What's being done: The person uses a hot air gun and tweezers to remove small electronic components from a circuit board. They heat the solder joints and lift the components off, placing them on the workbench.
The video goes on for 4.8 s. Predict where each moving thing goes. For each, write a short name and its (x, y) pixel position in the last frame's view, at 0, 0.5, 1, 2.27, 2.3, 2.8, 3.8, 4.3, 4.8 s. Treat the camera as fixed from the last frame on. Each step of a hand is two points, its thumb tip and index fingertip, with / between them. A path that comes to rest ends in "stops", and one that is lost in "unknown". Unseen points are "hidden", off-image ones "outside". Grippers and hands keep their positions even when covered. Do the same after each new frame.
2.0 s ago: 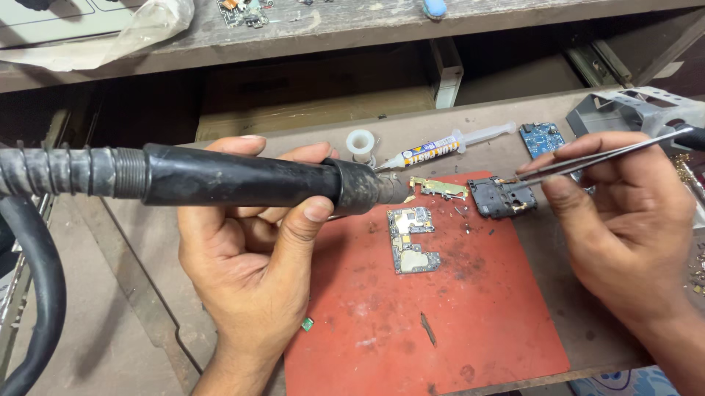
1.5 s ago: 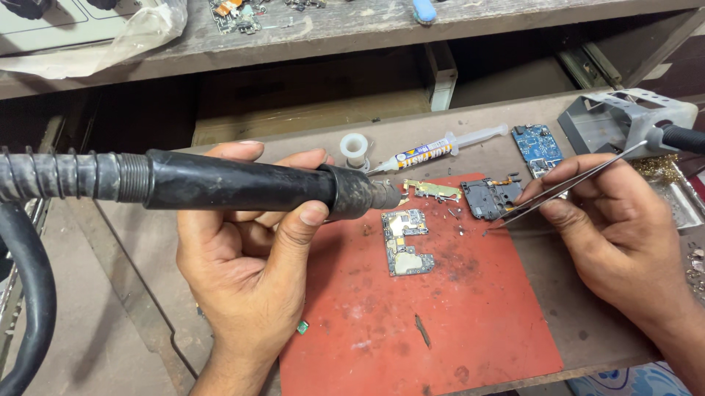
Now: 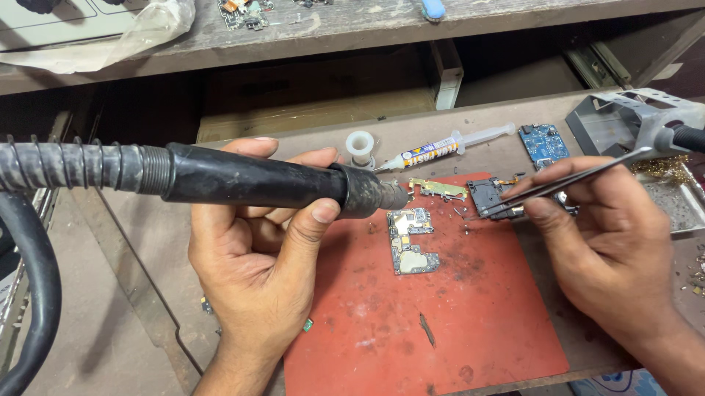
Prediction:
black hot air gun: (278, 184) (310, 190) (320, 193) (322, 194) (322, 194) (319, 192) (318, 187) (326, 193) (323, 191)
metal tweezers: (566, 183) (559, 168) (543, 175) (533, 184) (533, 184) (533, 183) (527, 185) (527, 188) (527, 191)
left hand: (328, 197)/(268, 150) (352, 213)/(303, 144) (361, 219)/(313, 150) (363, 219)/(315, 151) (363, 219)/(315, 151) (360, 219)/(312, 150) (359, 209)/(308, 151) (365, 213)/(315, 153) (362, 213)/(311, 146)
right hand: (534, 203)/(540, 177) (526, 184)/(538, 162) (515, 191)/(527, 169) (507, 203)/(514, 179) (508, 202)/(514, 179) (508, 202)/(514, 179) (504, 203)/(512, 177) (505, 205)/(510, 180) (506, 208)/(510, 185)

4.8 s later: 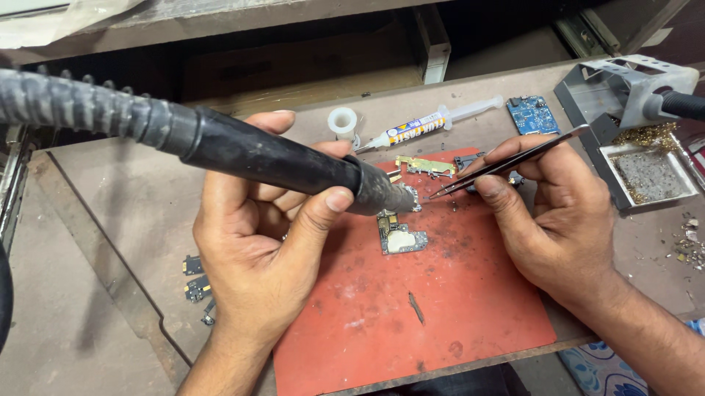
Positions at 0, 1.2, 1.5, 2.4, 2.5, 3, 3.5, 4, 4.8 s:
black hot air gun: (295, 165) (295, 167) (287, 165) (282, 164) stops
metal tweezers: (508, 163) (511, 160) (501, 170) (491, 177) stops
left hand: (337, 188)/(281, 118) (336, 190)/(280, 126) (332, 183)/(276, 125) (327, 185)/(272, 130) stops
right hand: (486, 182)/(491, 157) (485, 181)/(492, 155) (478, 190)/(485, 163) (465, 197)/(475, 171) (465, 197)/(475, 171) (465, 196)/(473, 170) (466, 196)/(476, 170) (464, 200)/(476, 177) (464, 199)/(476, 182)

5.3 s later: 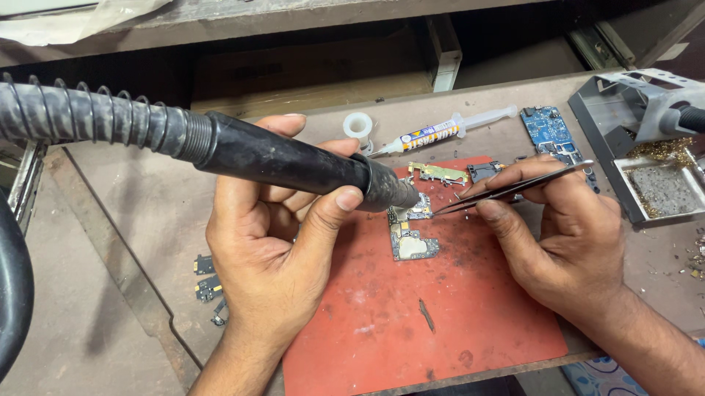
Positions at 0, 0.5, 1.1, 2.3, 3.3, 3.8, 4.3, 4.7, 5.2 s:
left hand: (350, 190)/(293, 129) (348, 188)/(295, 129) (348, 189)/(295, 128) (342, 189)/(281, 136) stops

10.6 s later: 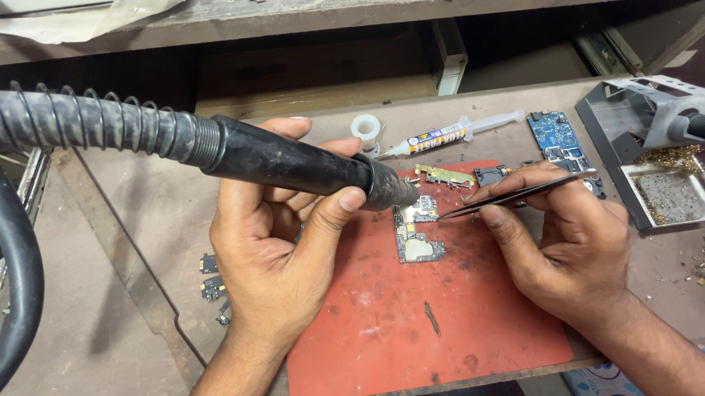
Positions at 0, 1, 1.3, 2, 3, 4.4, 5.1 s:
black hot air gun: (308, 168) (308, 167) (308, 168) (308, 169) (312, 170) (303, 170) (320, 177)
metal tweezers: (518, 195) (521, 192) (521, 193) (519, 192) (545, 181) (520, 191) (520, 190)
right hand: (488, 209)/(500, 184) (491, 207)/(501, 184) (492, 207)/(502, 184) (488, 208)/(500, 184) (508, 196)/(526, 170) (492, 208)/(506, 187) (494, 206)/(509, 185)

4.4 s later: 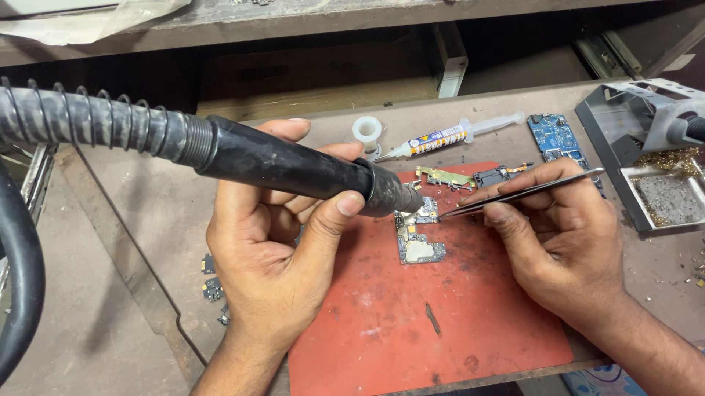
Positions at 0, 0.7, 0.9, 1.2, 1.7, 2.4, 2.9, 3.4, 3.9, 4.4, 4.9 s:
black hot air gun: (306, 172) (324, 178) (326, 179) (325, 179) (327, 179) (296, 171) (304, 171) stops
left hand: (351, 194)/(299, 135) (363, 202)/(316, 135) (364, 205)/(318, 133) (364, 204)/(318, 132) (365, 205)/(320, 133) (344, 194)/(289, 132) (347, 193)/(294, 134) stops

